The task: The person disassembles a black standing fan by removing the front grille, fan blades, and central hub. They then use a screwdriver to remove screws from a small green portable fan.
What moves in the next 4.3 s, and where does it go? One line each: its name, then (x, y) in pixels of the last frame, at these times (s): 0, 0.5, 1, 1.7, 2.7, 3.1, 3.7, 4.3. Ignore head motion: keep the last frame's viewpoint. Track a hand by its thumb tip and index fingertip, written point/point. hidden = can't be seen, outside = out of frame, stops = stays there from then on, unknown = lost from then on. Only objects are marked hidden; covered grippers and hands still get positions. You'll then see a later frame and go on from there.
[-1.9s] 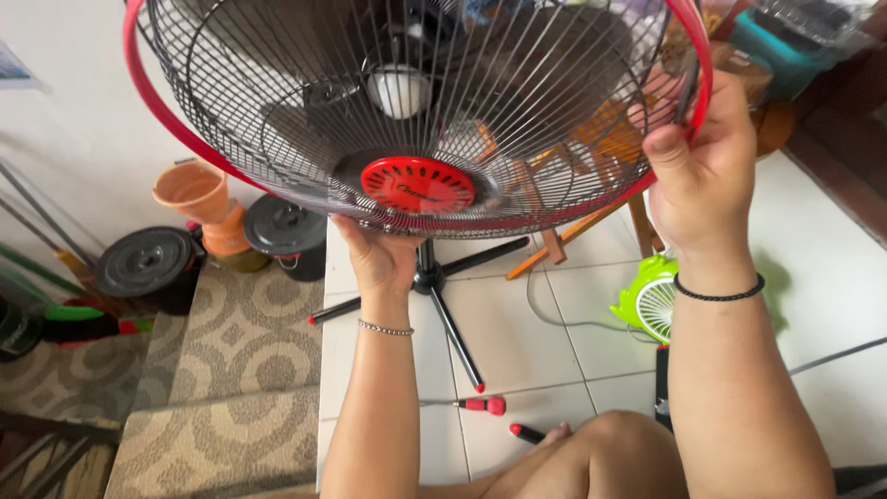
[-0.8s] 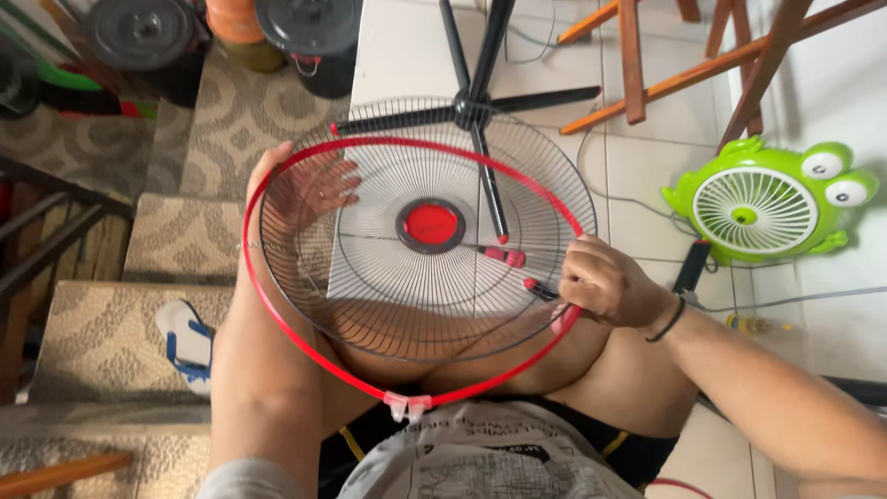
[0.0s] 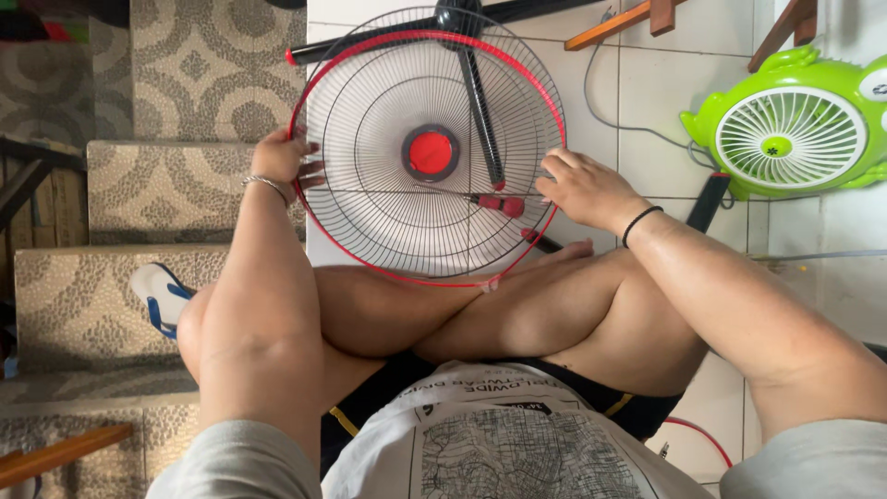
black standing fan: (459, 19) (459, 19) (459, 19) (459, 19) outside outside outside outside
left hand: (309, 146)/(309, 132) (311, 148)/(284, 134) (318, 141)/(296, 141) outside unknown
right hand: (553, 193)/(548, 187) (552, 182)/(532, 170) (576, 149)/(551, 130) outside outside outside outside outside

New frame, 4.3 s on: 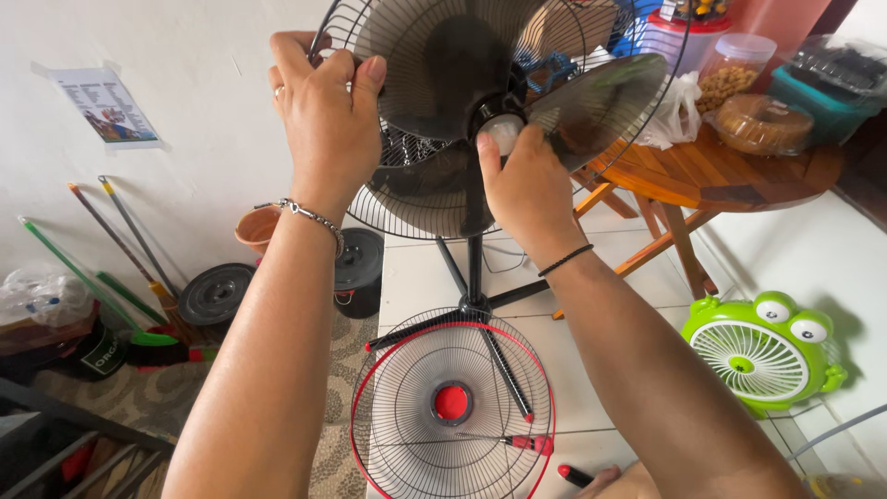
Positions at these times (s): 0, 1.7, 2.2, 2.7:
right hand: (488, 136)/(518, 143) (476, 129)/(520, 133) (483, 128)/(524, 128) (474, 184)/(503, 172)

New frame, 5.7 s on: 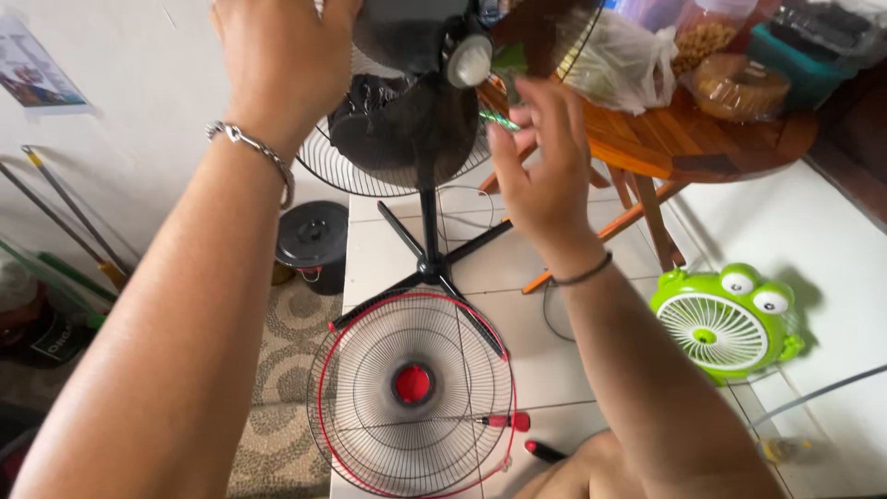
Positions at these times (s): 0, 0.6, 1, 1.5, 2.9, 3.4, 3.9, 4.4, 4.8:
white blade cap: (471, 61) (475, 48) (475, 43) (478, 41) (472, 40) (474, 41) (483, 36) (489, 41) (491, 39)
black standing fan: hidden (423, 160) (427, 157) (430, 155) (422, 159) (424, 160) (432, 160) (433, 163) (440, 166)
right hand: (497, 144)/(518, 106) (471, 49)/(495, 42) (474, 42)/(489, 54) (465, 54)/(493, 48) (465, 53)/(492, 37) (474, 44)/(496, 50) (466, 51)/(498, 37) (468, 62)/(499, 44) (458, 77)/(505, 29)

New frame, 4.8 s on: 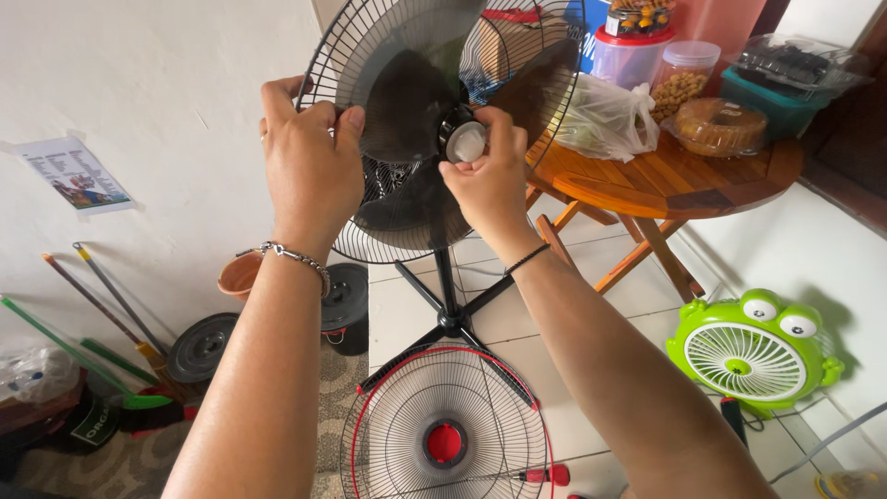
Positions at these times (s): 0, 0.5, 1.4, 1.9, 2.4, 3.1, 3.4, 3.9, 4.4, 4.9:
white blade cap: (467, 143) (470, 139) (479, 153) (489, 403) (481, 434) (474, 445) stops
right hand: (447, 161)/(480, 120) (458, 139)/(482, 130) (463, 152)/(474, 150) (480, 407)/(482, 386) (480, 437)/(478, 405) (452, 179)/(500, 99) (429, 166)/(474, 96) (428, 163)/(458, 99) (418, 157)/(456, 99) (430, 160)/(455, 99)

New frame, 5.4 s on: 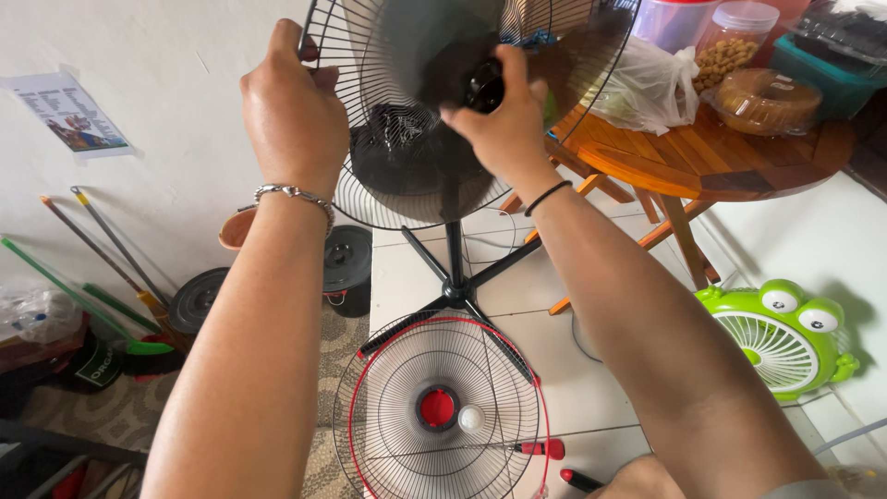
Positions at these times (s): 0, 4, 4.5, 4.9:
black three-blade propeller: (482, 86) (426, 378) (430, 398) (430, 398)
right hand: (447, 109)/(489, 51) (444, 408)/(434, 374) (491, 351)/(497, 337) (507, 406)/(508, 392)

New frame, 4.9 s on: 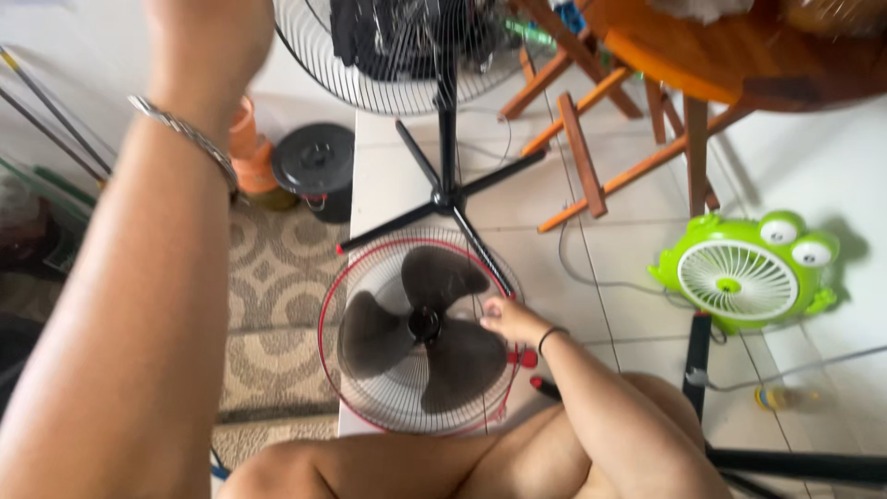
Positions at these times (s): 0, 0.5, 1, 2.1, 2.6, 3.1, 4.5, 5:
right hand: (480, 319)/(483, 305) (470, 293)/(473, 279) outside outside outside outside outside outside

